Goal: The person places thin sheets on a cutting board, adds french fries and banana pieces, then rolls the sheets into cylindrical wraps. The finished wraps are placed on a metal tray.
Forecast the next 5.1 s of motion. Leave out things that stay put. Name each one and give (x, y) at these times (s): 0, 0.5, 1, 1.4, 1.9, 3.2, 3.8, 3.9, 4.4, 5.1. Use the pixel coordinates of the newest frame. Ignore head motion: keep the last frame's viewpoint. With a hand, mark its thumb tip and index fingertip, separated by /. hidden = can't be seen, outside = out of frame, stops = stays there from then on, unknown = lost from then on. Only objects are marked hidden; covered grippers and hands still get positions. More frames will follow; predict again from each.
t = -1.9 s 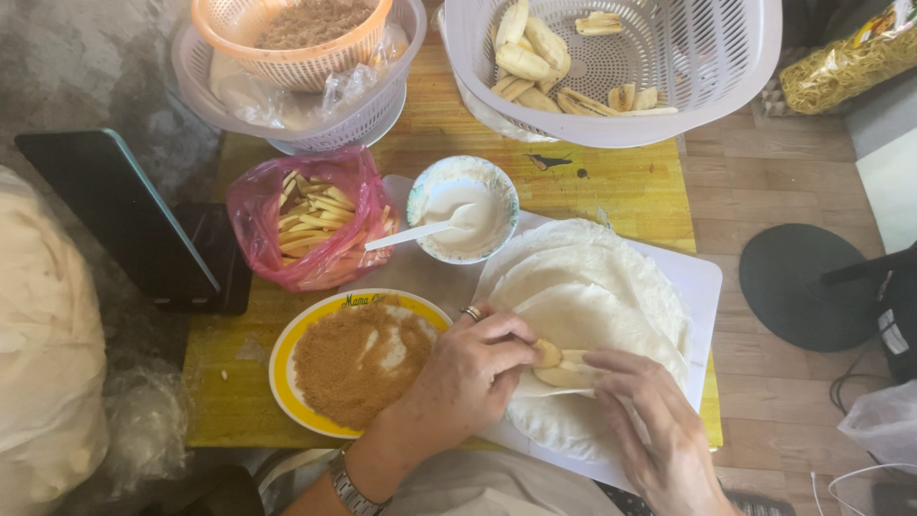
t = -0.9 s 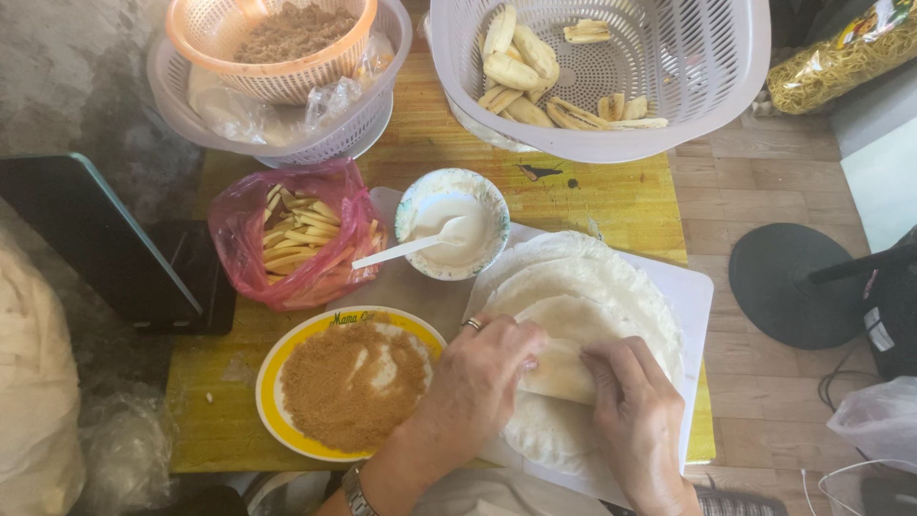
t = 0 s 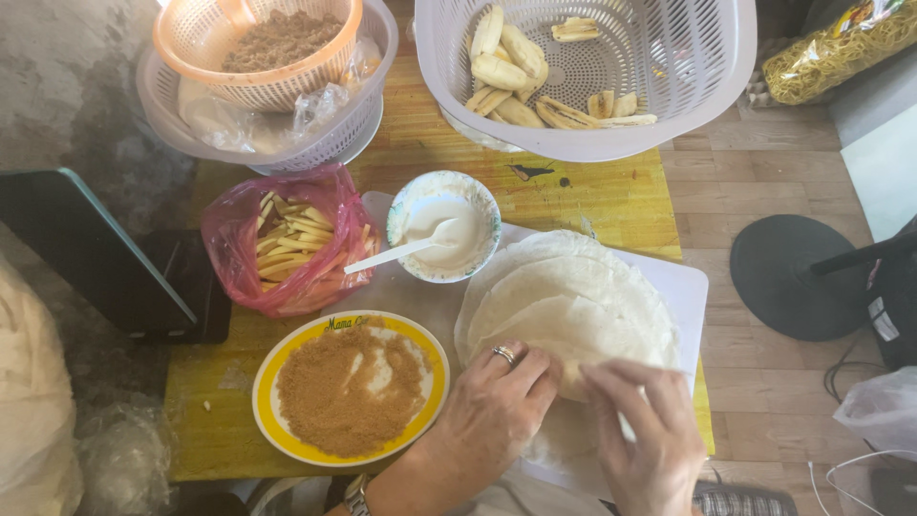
thin white wrapper rolled around banana: (567, 353) (572, 361) (578, 360) (581, 360) (588, 348) (576, 348) (568, 360) (569, 357) (582, 343) (589, 328)
left hand: (539, 402)/(553, 372) (539, 397)/(553, 366) (540, 392)/(559, 368) (537, 377)/(563, 366) (538, 349)/(560, 346) (512, 368)/(540, 336) (486, 379)/(520, 360) (488, 368)/(517, 353) (501, 330)/(515, 325) (517, 337)/(526, 287)
right hand: (595, 386)/(593, 368) (622, 435)/(594, 370) (640, 416)/(605, 359) (632, 392)/(604, 353) (632, 357)/(608, 338) (655, 398)/(620, 330) (663, 397)/(628, 354) (655, 384)/(629, 348) (650, 356)/(616, 320) (602, 358)/(571, 307)

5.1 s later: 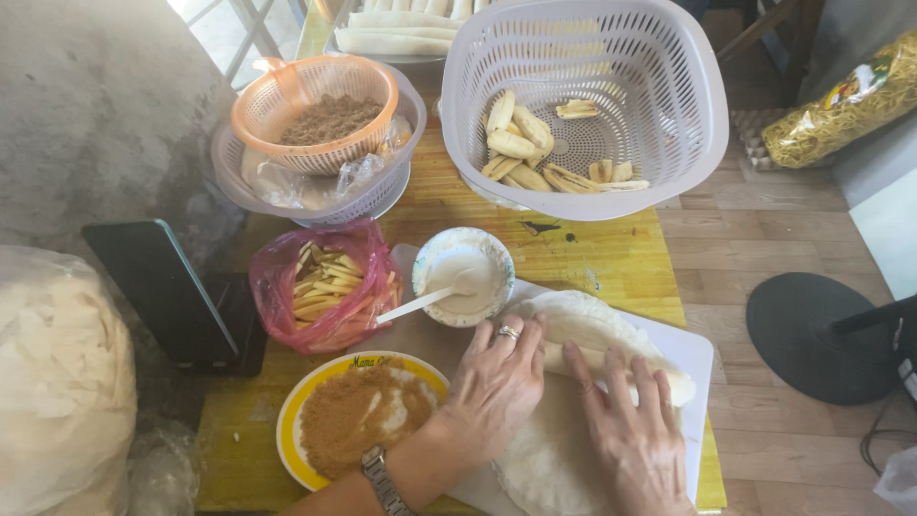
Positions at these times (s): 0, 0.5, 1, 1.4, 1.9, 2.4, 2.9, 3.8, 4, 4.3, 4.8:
thin white wrapper rolled around banana: (590, 364) (586, 364) (599, 365) (609, 359) (610, 358) (599, 359) (596, 364) (592, 355) (593, 355) (593, 348) (599, 326)
left hand: (524, 372)/(532, 325) (513, 320)/(478, 278) (601, 363)/(573, 323) (638, 371)/(616, 334) (667, 395)/(645, 354) (629, 380)/(586, 321) (603, 380)/(557, 345) (564, 380)/(579, 343) (556, 376)/(576, 342) (542, 358)/(560, 337) (559, 323)/(574, 295)
right hand: (604, 395)/(574, 344) (598, 394)/(573, 345) (595, 402)/(586, 367) (587, 401)/(593, 373) (596, 408)/(597, 375) (593, 400)/(588, 372) (601, 405)/(584, 369) (625, 405)/(601, 352) (648, 395)/(617, 343) (637, 372)/(624, 340) (647, 343)/(611, 310)

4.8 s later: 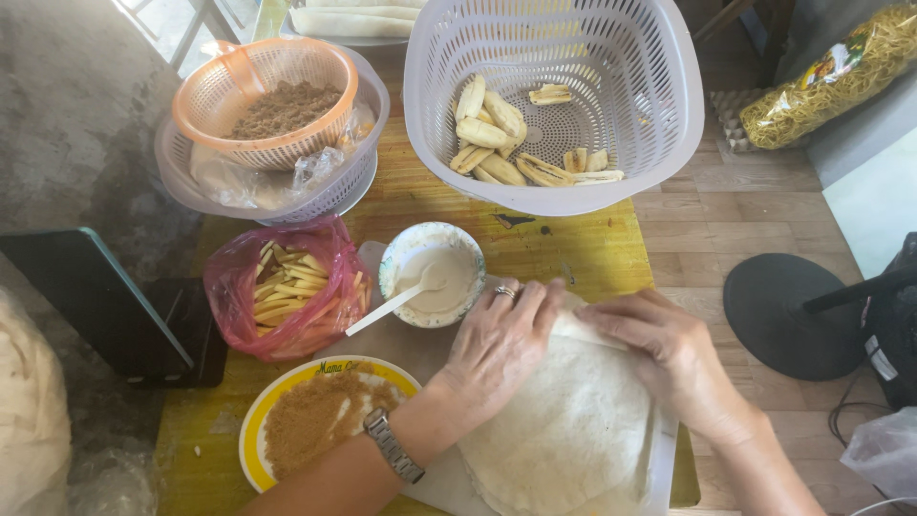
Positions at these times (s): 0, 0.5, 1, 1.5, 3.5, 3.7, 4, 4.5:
thin white wrapper rolled around banana: (573, 325) (577, 315) (600, 294) (566, 354) (357, 3) stops
left hand: (530, 327)/(545, 297) (538, 324)/(556, 284) (558, 301)/(583, 277) (533, 398)/(528, 363) outside outside (522, 163)/(520, 160) (429, 485)/(452, 447)
right hand: (620, 345)/(582, 313) (595, 342)/(586, 292) (640, 317)/(602, 271) (613, 361)/(570, 335) unknown

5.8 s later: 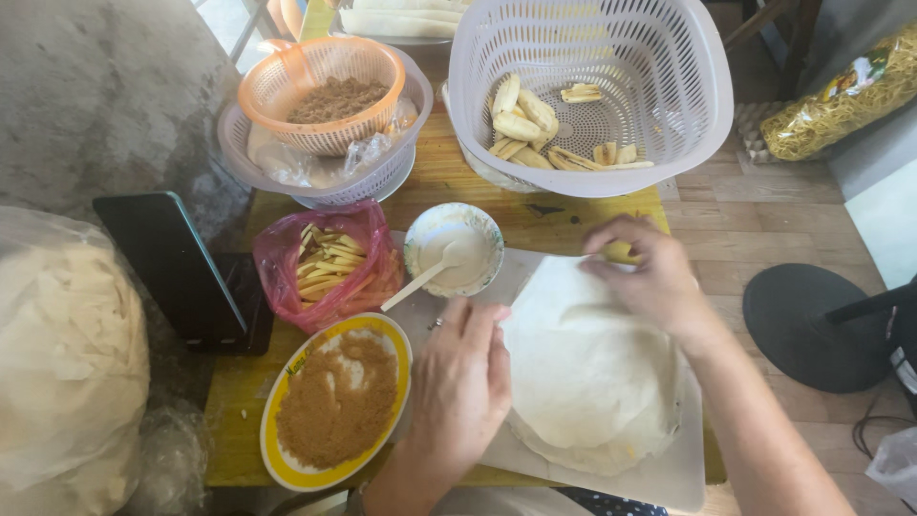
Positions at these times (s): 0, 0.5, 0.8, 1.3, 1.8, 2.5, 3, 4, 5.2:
thin round white wrapper sheet: (587, 351) (634, 240) (599, 365) (591, 375) (598, 378) (589, 359) (596, 400) (598, 408) (620, 432)
left hand: (492, 342)/(501, 317) (519, 238)/(533, 225) (496, 356)/(525, 345) (525, 359)/(521, 352) (529, 330)/(525, 286) (528, 332)/(543, 269) (528, 308)/(535, 258) (556, 322)/(572, 309) (549, 310)/(579, 284)
right hand: (588, 268)/(588, 254) (756, 229)/(751, 228) (617, 449)/(604, 440) (605, 306)/(607, 263) (606, 296)/(600, 279) (626, 361)/(614, 360) (620, 417)/(610, 411) (640, 367)/(622, 359) (675, 463)/(660, 458)

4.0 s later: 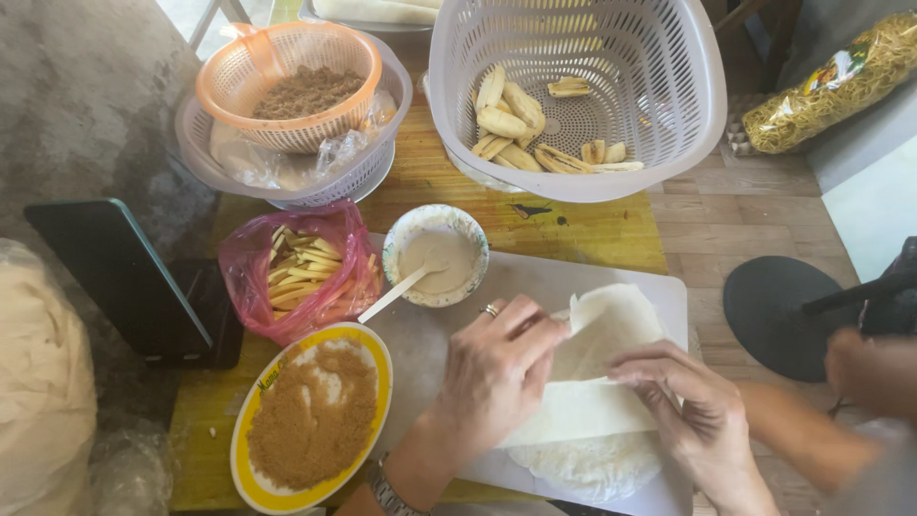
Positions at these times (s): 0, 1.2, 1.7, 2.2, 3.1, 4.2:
thin round white wrapper sheet: (585, 409) (604, 434) (679, 436) hidden hidden hidden
stack of round white wrappers: (590, 390) (574, 384) (568, 373) (546, 360) (586, 389) (597, 445)
left hand: (547, 344)/(564, 332) (538, 325)/(570, 297) (533, 305)/(568, 273) (539, 309)/(541, 274) (574, 351)/(577, 310) (541, 490)/(551, 477)
right hand: (633, 385)/(615, 378) (670, 489)/(655, 486) outside (695, 474)/(677, 464) (613, 357)/(570, 281) (631, 507)/(604, 493)

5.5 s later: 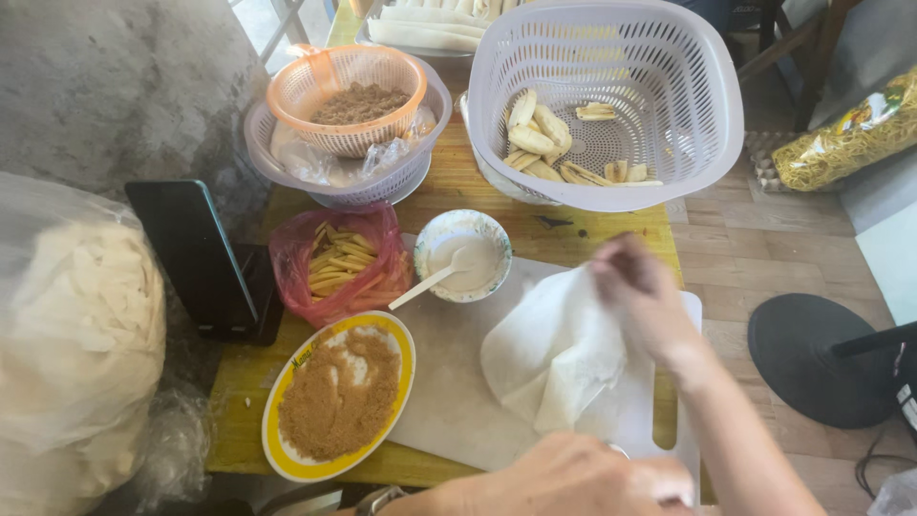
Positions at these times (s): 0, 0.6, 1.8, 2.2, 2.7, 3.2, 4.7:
stack of round white wrappers: (630, 480) (607, 400) (590, 364) stops
thin round white wrapper sheet: (559, 348) (818, 421) (619, 362) (624, 368) (633, 360) (612, 329) (586, 338)
left hand: outside/(681, 511) (613, 322)/(623, 313) (547, 333)/(561, 293) (576, 313)/(579, 292) (571, 330)/(571, 286) (558, 295)/(567, 273) (524, 363)/(547, 361)
right hand: (592, 268)/(597, 265) (880, 376)/(854, 353) (680, 379)/(651, 320) (694, 381)/(676, 322) (679, 341)/(674, 305) (660, 328)/(666, 280) (629, 400)/(615, 378)

